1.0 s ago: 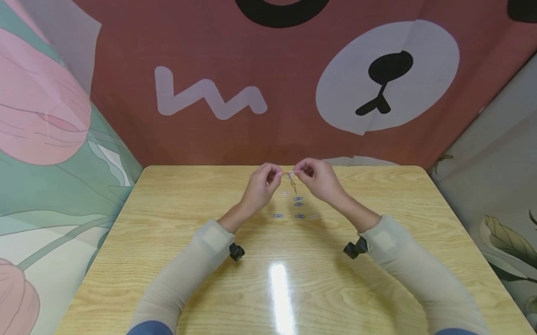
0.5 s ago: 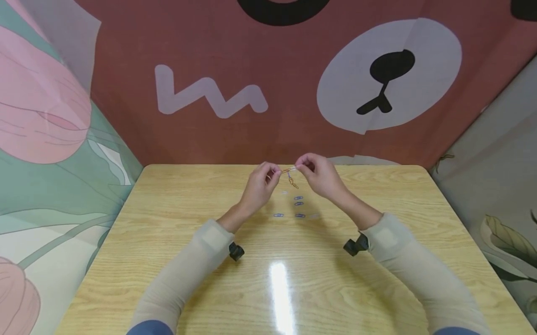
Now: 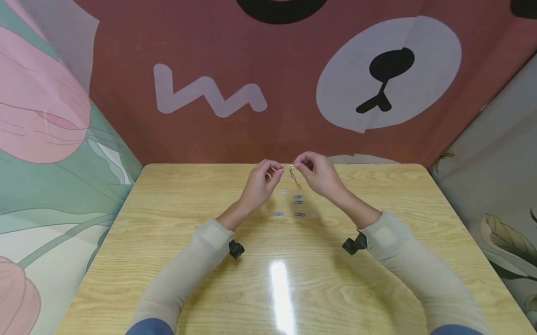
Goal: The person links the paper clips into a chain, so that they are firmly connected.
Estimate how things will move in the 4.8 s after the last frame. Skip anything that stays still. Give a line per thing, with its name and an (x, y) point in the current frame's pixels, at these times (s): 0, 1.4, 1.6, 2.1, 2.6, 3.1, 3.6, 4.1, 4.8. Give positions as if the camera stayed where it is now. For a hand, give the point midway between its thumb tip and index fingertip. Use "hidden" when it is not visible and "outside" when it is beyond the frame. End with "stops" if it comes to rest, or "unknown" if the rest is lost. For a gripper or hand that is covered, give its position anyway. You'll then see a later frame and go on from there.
paper clip chain: (294, 177) (282, 181) (280, 180) (278, 181) (277, 183) (277, 183) (276, 183) (277, 183) (282, 179)
white paper clip: (315, 214) (315, 214) (315, 214) (315, 214) (315, 214) (313, 215) (313, 211) (314, 198) (309, 177)
right hand: (297, 165) (310, 181) (316, 189) (321, 207) (318, 215) (318, 216) (320, 212) (321, 198) (316, 178)

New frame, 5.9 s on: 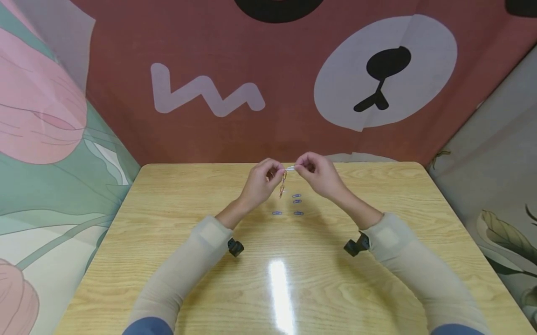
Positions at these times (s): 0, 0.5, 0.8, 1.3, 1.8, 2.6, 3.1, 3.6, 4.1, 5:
paper clip chain: (284, 181) (282, 183) (283, 181) (279, 179) (280, 179) (289, 181) (283, 182) (276, 183) (268, 186) (269, 186)
white paper clip: (291, 168) (289, 168) (288, 168) (290, 167) (291, 166) (291, 166) (288, 168) (284, 169) (275, 172) (274, 174)
left hand: (286, 171) (286, 172) (285, 172) (281, 169) (281, 171) (285, 170) (286, 169) (281, 170) (273, 174) (271, 175)
right hand: (297, 167) (296, 168) (294, 169) (297, 167) (298, 165) (297, 166) (294, 167) (300, 177) (308, 207) (302, 215)

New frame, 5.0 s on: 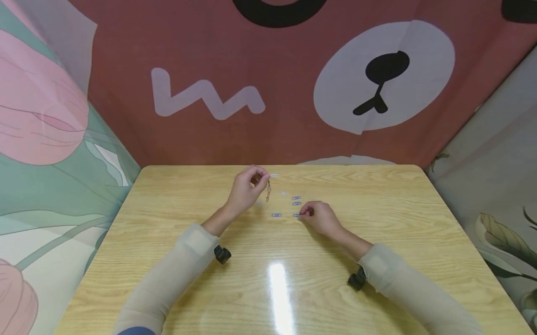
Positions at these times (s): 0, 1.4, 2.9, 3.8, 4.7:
blue paper clip: (297, 215) (304, 188) (283, 175) (286, 174) (286, 168)
right hand: (302, 217) (309, 189) (288, 174) (292, 172) (292, 167)

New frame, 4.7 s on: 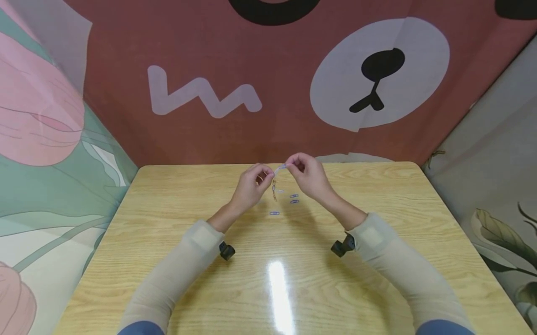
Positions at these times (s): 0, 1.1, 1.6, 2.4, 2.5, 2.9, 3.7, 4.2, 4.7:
paper clip chain: (274, 186) (278, 189) (275, 186) (259, 188) (256, 187) (257, 189) (256, 189) (258, 189) (263, 188)
white paper clip: (277, 171) (277, 174) (275, 173) (258, 174) (256, 174) (254, 176) (256, 176) (256, 175) (262, 175)
blue paper clip: (283, 167) (280, 166) (280, 166) (263, 167) (261, 167) (258, 169) (261, 169) (261, 169) (266, 168)
blue paper clip: (294, 195) (294, 195) (294, 195) (294, 195) (294, 195) (294, 195) (293, 196) (296, 189) (301, 174)
left hand: (276, 175) (279, 168) (275, 167) (260, 169) (258, 170) (255, 171) (259, 171) (258, 171) (263, 170)
right hand: (289, 165) (286, 166) (289, 165) (303, 180) (303, 183) (301, 193) (298, 196) (302, 189) (307, 175)

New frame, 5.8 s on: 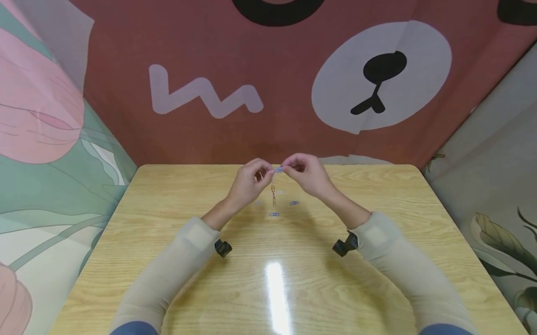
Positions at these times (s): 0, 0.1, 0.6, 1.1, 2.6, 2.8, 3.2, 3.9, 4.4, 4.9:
blue paper clip: (276, 171) (276, 171) (274, 169) (275, 172) (276, 173) (274, 173) (268, 175) stops
right hand: (285, 168) (285, 168) (288, 166) (288, 166) (285, 166) (287, 167) (299, 178) (301, 201) stops

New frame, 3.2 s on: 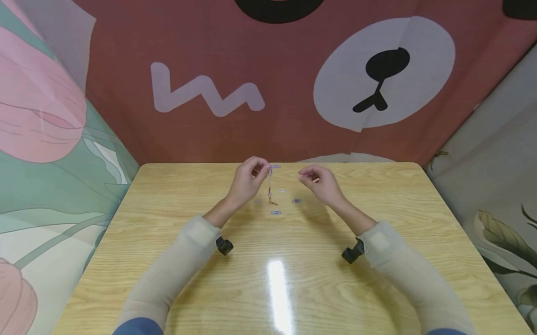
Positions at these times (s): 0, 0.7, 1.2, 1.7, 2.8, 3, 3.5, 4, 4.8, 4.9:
blue paper clip: (297, 200) (297, 200) (296, 201) (295, 202) (297, 184) (296, 175) (284, 169) stops
right hand: (301, 177) (303, 199) (301, 203) (301, 203) (303, 185) (303, 177) (292, 169) stops

